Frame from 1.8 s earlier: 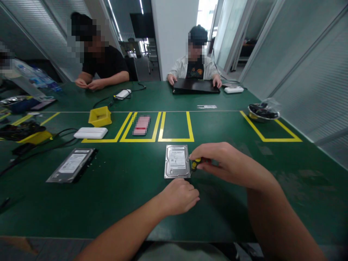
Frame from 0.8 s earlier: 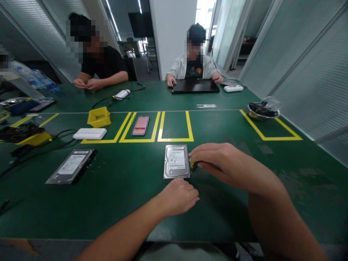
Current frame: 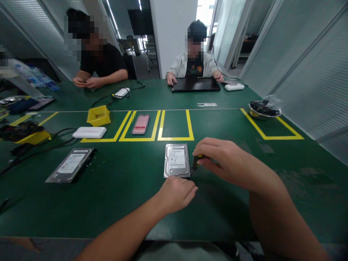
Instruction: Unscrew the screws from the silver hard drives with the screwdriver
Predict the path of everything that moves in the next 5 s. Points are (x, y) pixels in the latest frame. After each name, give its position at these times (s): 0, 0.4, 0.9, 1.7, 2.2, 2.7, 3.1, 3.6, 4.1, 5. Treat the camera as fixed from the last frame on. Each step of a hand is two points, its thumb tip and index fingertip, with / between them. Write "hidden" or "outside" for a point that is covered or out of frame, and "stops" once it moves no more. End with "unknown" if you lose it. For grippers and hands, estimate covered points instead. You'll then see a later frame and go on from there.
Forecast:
left hand: (195, 188)/(191, 192) (186, 180)/(190, 177) (187, 181)/(190, 176) (187, 178)/(191, 176) (187, 178)/(191, 175) (187, 177)/(191, 176) (188, 177)/(190, 175) (189, 177)/(191, 175) stops
right hand: (202, 160)/(196, 161) (204, 160)/(196, 161) (205, 163)/(196, 167) (206, 164)/(196, 169) (201, 164)/(201, 170) (204, 163)/(196, 168) (201, 165)/(195, 168) (203, 160)/(194, 161) (203, 161)/(196, 167) (206, 161)/(196, 162)

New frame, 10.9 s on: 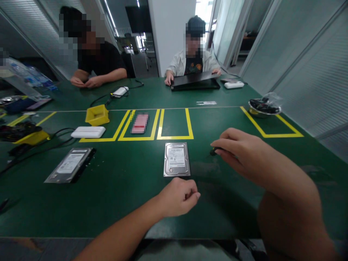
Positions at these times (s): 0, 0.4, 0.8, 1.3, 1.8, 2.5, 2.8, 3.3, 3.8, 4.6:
black and yellow screwdriver: (215, 151) (213, 142) (211, 136) (199, 131) (196, 124) stops
silver hard drive: (177, 159) (177, 159) (177, 159) (177, 159) (177, 159) (177, 159) (177, 159) (176, 159) (184, 162) (199, 162)
left hand: (197, 195)/(195, 197) (199, 204)/(195, 203) (199, 205)/(195, 203) (198, 204)/(193, 202) (198, 202)/(193, 201) (198, 201)/(194, 200) (189, 187)/(189, 186) (171, 158)/(163, 149) (179, 163)/(172, 154) (184, 166)/(181, 159)

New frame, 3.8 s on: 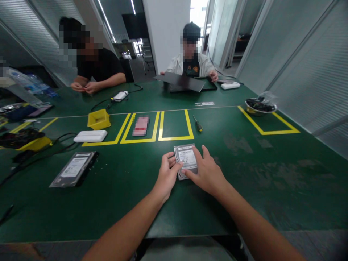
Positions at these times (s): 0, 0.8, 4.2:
silver hard drive: (186, 161) (200, 161) (303, 154)
left hand: (181, 161)/(174, 153) (187, 164)/(184, 158) (228, 215)/(217, 204)
right hand: (186, 169)/(194, 147) (192, 172)/(200, 150) (279, 135)/(284, 138)

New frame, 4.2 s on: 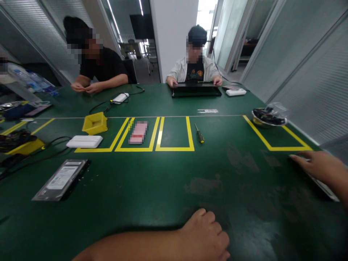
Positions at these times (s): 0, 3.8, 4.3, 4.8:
silver hard drive: (318, 179) hidden hidden (316, 171)

